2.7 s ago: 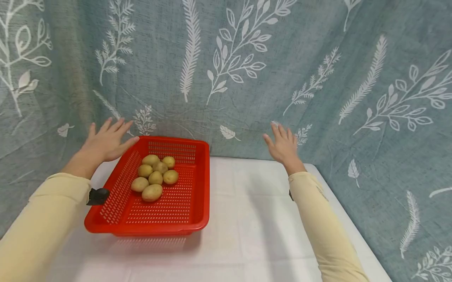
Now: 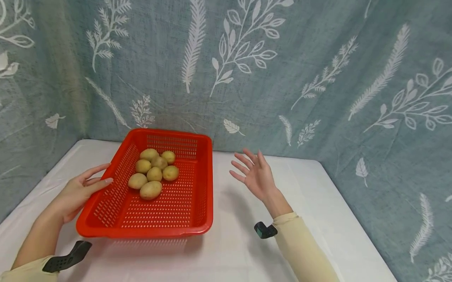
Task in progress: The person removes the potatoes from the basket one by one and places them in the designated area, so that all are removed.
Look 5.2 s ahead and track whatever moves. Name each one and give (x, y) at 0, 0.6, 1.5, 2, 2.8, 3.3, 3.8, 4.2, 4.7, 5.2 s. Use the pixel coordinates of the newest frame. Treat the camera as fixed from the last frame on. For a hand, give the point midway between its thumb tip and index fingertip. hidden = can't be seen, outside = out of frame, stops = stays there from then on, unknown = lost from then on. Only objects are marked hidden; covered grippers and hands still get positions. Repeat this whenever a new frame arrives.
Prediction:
round yellow potato: (170, 173) (170, 173) (170, 173) (170, 173) (169, 174) (169, 173) (168, 172) (169, 167) (165, 144) (196, 126)
right hand: (241, 149) (214, 125) (175, 136) (169, 150) (161, 165) (160, 167) (160, 167) (160, 163) (158, 140) (189, 122)

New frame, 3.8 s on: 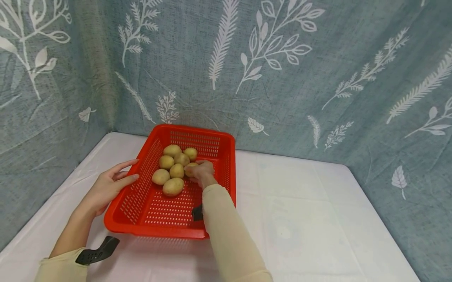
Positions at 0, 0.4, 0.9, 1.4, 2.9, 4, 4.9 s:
round yellow potato: (191, 170) (192, 165) (190, 142) (222, 125) (256, 174) stops
right hand: (182, 164) (183, 160) (182, 137) (214, 120) (245, 168) (258, 161) (246, 120)

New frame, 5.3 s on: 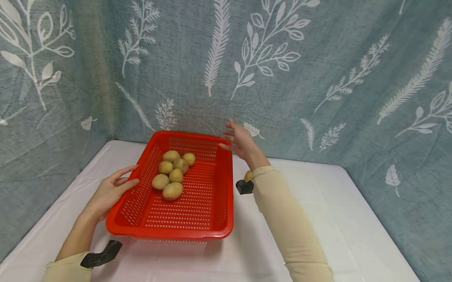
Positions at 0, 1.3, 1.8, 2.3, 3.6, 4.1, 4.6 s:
large oval potato: (172, 191) (172, 191) (172, 191) (171, 192) (178, 177) (189, 158) (213, 145)
right hand: (219, 123) (182, 163) (166, 176) (163, 181) (168, 171) (182, 153) (206, 140)

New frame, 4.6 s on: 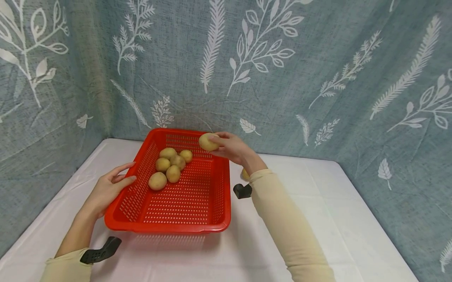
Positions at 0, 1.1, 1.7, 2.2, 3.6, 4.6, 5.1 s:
large oval potato: (209, 142) (264, 157) (273, 174) (267, 175) stops
right hand: (203, 137) (257, 152) (263, 170) (256, 170) (267, 168) (263, 137) (235, 122)

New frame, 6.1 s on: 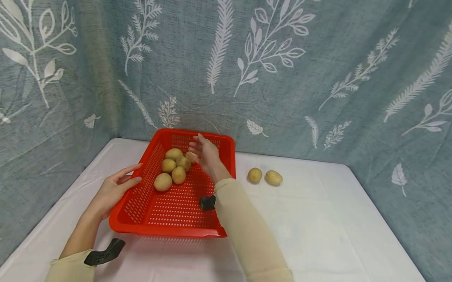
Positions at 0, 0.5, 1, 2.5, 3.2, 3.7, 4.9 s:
small yellow potato: (179, 175) (179, 175) (179, 175) (179, 177) (180, 159) (185, 150) (267, 144)
right hand: (188, 136) (180, 143) (178, 154) (169, 171) (175, 152) (181, 143) (261, 137)

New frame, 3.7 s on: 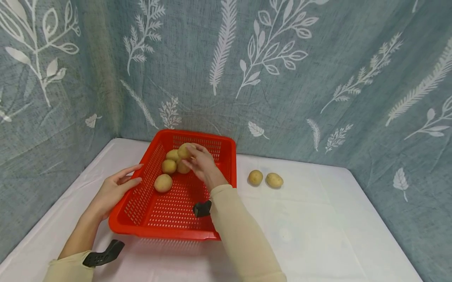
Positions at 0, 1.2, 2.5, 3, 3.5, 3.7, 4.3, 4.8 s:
small yellow potato: (186, 151) (269, 146) (291, 183) (290, 183) (292, 181) stops
right hand: (182, 144) (262, 139) (281, 175) (281, 174) (285, 172) (287, 172) (297, 168) (295, 144)

